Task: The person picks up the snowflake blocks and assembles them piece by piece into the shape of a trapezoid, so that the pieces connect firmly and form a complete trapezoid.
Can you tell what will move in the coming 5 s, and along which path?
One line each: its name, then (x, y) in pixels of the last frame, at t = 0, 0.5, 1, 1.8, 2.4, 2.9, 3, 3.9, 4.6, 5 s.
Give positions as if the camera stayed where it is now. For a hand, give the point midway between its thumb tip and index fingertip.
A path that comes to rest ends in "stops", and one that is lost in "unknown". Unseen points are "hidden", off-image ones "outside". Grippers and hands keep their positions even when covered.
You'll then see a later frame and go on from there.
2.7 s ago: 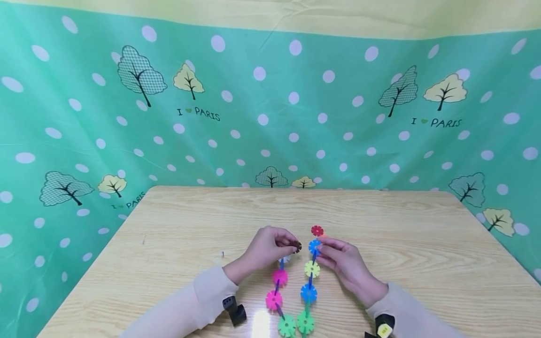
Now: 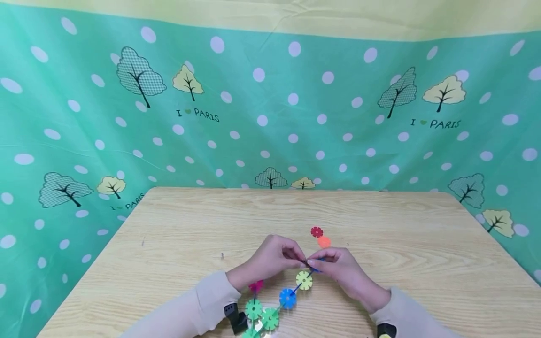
multicolored snowflake block assembly: (287, 299) (297, 297) (301, 296) (302, 295) (301, 294) (301, 291) (300, 291) (297, 287) stops
dark brown snowflake block: (307, 263) (316, 266) (320, 263) (320, 261) (318, 261) (318, 258) (317, 257) (313, 253) stops
red snowflake block: (317, 232) (317, 232) (317, 232) (316, 232) (307, 238) (298, 236) (296, 235) (301, 248) (303, 252) (305, 252)
left hand: (302, 266) (297, 241) (306, 230) (313, 233) (303, 240) (292, 239) (289, 237) (294, 249) (298, 253) (299, 253)
right hand: (304, 264) (315, 266) (319, 265) (320, 262) (319, 263) (318, 260) (318, 259) (313, 255) stops

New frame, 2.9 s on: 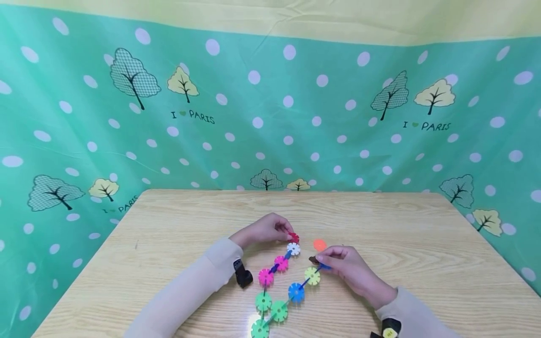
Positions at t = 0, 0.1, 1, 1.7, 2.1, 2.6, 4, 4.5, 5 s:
multicolored snowflake block assembly: (297, 292) (296, 292) (292, 288) (292, 287) (291, 288) (290, 289) (301, 304) stops
dark brown snowflake block: (314, 259) (313, 258) (308, 254) (309, 253) (309, 254) (311, 256) (318, 269) stops
red snowflake block: (293, 238) (292, 236) (296, 249) (299, 252) (300, 253) (302, 253) (309, 269) stops
left hand: (287, 240) (285, 238) (289, 250) (294, 254) (294, 254) (295, 255) (293, 239) (311, 244) (318, 247)
right hand: (314, 261) (314, 260) (309, 256) (307, 256) (306, 257) (307, 258) (316, 273) stops

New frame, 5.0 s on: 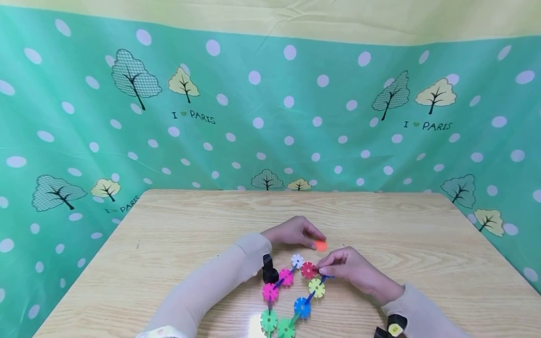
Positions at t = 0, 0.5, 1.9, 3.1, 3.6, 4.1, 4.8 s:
multicolored snowflake block assembly: (303, 307) (305, 305) (295, 296) (292, 291) (291, 291) (294, 289) (298, 290)
dark brown snowflake block: (318, 270) (320, 268) (311, 259) (311, 257) (310, 255) hidden hidden
red snowflake block: (309, 270) (311, 268) (303, 258) (302, 256) (301, 256) (303, 257) (309, 259)
orange snowflake block: (321, 246) (311, 242) (286, 251) (291, 255) (291, 252) (295, 253) (299, 252)
left hand: (318, 247) (309, 244) (279, 256) (284, 260) (286, 258) (289, 256) (289, 251)
right hand: (316, 272) (318, 271) (309, 261) (309, 259) (306, 257) (297, 254) (300, 256)

